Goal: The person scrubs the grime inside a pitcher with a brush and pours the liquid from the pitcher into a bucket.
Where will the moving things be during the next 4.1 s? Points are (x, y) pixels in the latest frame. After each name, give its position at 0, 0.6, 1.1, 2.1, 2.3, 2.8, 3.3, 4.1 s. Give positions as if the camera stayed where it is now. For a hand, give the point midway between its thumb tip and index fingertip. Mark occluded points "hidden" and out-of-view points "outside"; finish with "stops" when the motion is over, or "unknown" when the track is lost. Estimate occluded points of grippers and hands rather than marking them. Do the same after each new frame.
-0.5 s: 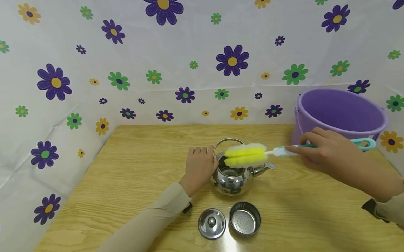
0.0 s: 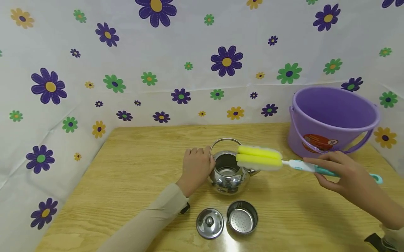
yellow sponge brush with teal handle: (303, 166) (327, 169) (325, 177) (323, 184) stops
right hand: (298, 165) (320, 171) (317, 177) (314, 185) (313, 185) (311, 175) (293, 154) (251, 158)

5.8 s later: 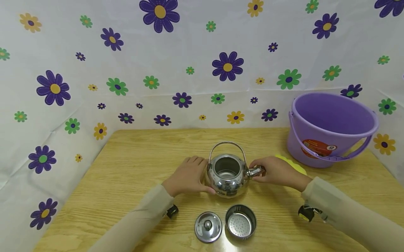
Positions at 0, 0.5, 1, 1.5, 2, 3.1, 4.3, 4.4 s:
stainless steel pitcher: (228, 176) (228, 176) (229, 175) (228, 175) (227, 175) (254, 134) (333, 77) (336, 80)
left hand: (206, 173) (206, 174) (206, 172) (206, 170) (208, 172) (230, 130) (299, 80) (302, 83)
right hand: (243, 171) (242, 173) (242, 172) (240, 176) (236, 179) (263, 130) (341, 78) (344, 80)

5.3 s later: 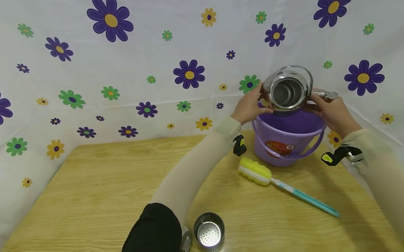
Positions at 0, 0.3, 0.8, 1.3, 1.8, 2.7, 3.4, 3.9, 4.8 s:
stainless steel pitcher: (286, 92) (287, 93) (288, 94) (288, 94) (285, 94) (288, 91) (291, 90) (292, 88) (295, 86)
left hand: (258, 98) (258, 99) (258, 103) (258, 101) (256, 102) (258, 99) (260, 97) (259, 94) (263, 91)
right hand: (293, 95) (295, 98) (296, 99) (299, 103) (298, 103) (297, 102) (298, 100) (302, 97) (304, 93)

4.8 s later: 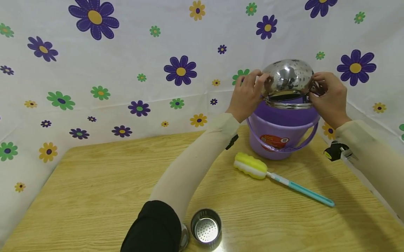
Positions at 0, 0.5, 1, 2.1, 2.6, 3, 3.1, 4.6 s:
stainless steel pitcher: (287, 79) (288, 77) (290, 77) (291, 72) (289, 80) (290, 83) (290, 83) (277, 92)
left hand: (255, 86) (255, 82) (255, 82) (258, 80) (255, 84) (254, 88) (254, 89) (250, 97)
right hand: (297, 86) (301, 83) (303, 80) (298, 79) (294, 86) (296, 83) (297, 83) (287, 100)

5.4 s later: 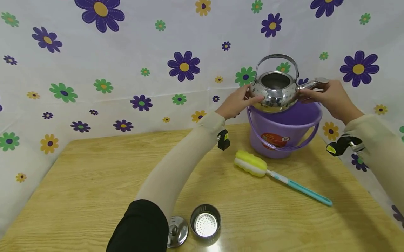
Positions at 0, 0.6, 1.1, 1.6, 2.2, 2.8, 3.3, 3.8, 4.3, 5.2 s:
stainless steel pitcher: (274, 92) (250, 93) (204, 125) (188, 153) (187, 168) (188, 171) stops
left hand: (248, 94) (225, 98) (182, 126) (168, 153) (168, 167) (169, 171) (169, 173) (165, 171) (160, 163) (163, 155)
right hand: (288, 92) (265, 95) (221, 122) (204, 145) (201, 160) (202, 163) (201, 164) (203, 165) (208, 181) (205, 222)

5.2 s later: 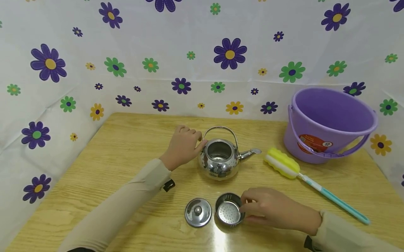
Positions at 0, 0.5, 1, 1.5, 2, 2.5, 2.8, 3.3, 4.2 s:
metal strainer cup: (230, 209) (230, 209) (230, 209) (230, 210) (232, 206) (238, 169) (236, 144) (224, 143) (220, 148)
right hand: (234, 210) (225, 205) (223, 200) (223, 205) (223, 202) (229, 169) (228, 147) (217, 145) (214, 147)

